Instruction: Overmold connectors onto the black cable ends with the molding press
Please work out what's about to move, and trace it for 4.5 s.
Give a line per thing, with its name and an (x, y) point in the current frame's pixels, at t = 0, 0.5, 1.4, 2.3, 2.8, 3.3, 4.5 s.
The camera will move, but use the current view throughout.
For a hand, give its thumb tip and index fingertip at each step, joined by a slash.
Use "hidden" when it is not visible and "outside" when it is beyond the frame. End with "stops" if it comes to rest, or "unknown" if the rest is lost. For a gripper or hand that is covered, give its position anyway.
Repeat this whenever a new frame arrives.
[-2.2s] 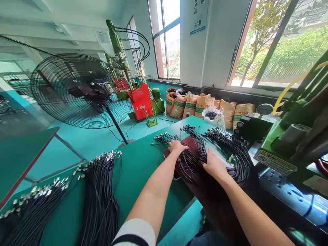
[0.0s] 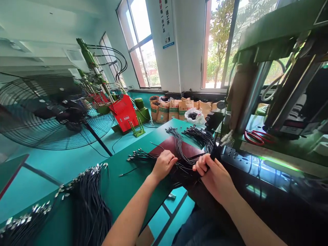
large bundle of black cables with metal plugs: (156, 161) (155, 162) (183, 169) stops
small bunch of black cables with metal plugs: (205, 161) (240, 184) (321, 237) (297, 237) outside outside outside
left hand: (175, 158)/(175, 161) (155, 156)/(155, 160) outside (290, 242)/outside outside outside outside

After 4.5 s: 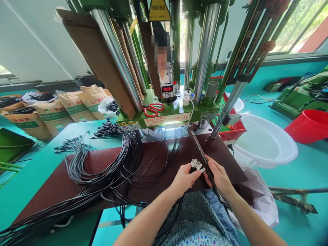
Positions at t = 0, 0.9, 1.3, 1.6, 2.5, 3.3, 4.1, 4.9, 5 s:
small bunch of black cables with metal plugs: (194, 171) (193, 170) (191, 165) (192, 165) (192, 164) (191, 165) stops
left hand: (205, 170)/(198, 172) (200, 167)/(197, 170) (201, 164)/(196, 169) (201, 165)/(196, 169) (195, 159)/(194, 164) (193, 160)/(192, 164) (189, 156)/(187, 159) (185, 149)/(183, 156) (184, 149)/(185, 158)
right hand: (208, 161)/(202, 155) (204, 163)/(199, 156) (206, 163)/(201, 156) (203, 164)/(199, 156) (205, 163)/(199, 157) (201, 165)/(196, 158) (203, 164)/(198, 158) stops

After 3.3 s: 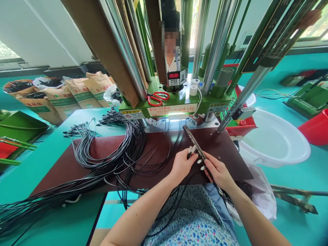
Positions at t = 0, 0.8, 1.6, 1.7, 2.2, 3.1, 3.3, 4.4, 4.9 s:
small bunch of black cables with metal plugs: (194, 159) (193, 155) (192, 157) (192, 157) (191, 155) (193, 160) (193, 160) (203, 158) (204, 158)
slotted metal jig bar: (199, 150) (200, 149) (201, 150) (201, 150) (199, 152) (198, 150) (198, 151) (209, 150) (209, 150)
single black cable with metal plug: hidden hidden hidden hidden hidden (172, 137) (176, 138) outside outside
left hand: (197, 154)/(195, 158) (192, 150)/(190, 152) (189, 142)/(186, 149) (188, 142)/(188, 151) (191, 143)/(187, 153) (179, 136)/(178, 141) (186, 141)/(182, 147) outside/(17, 185) outside
right hand: (205, 160)/(199, 152) (207, 159)/(201, 152) (208, 159)/(203, 152) (208, 160)/(203, 152) (207, 161)/(201, 153) (207, 160)/(201, 153) (208, 161)/(202, 153) (215, 162)/(215, 155) unknown

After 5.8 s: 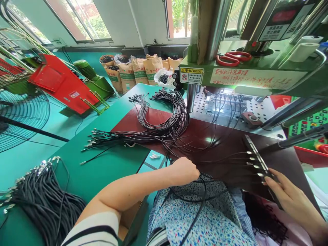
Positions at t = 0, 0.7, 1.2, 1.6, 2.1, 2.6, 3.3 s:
small bunch of black cables with metal plugs: (249, 167) (248, 168) (250, 169) (252, 170) (254, 171) (256, 170) (257, 170)
slotted metal jig bar: (259, 161) (260, 162) (264, 164) (267, 165) (271, 166) stops
single black cable with metal plug: (200, 188) (186, 174) (146, 139) (95, 158) (95, 158) hidden hidden
left hand: (190, 174)/(190, 176) (185, 165)/(185, 167) (143, 139)/(146, 136) (117, 141)/(116, 143) (217, 146)/(217, 147) (257, 147)/(252, 150) (259, 147)/(252, 151)

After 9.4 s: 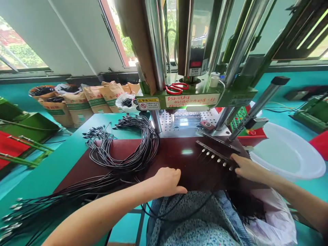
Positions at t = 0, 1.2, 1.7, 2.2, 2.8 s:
left hand: (187, 192)/(177, 180) (191, 129)/(192, 134) (190, 128)/(190, 134) (181, 123)/(180, 124) (178, 121)/(178, 118)

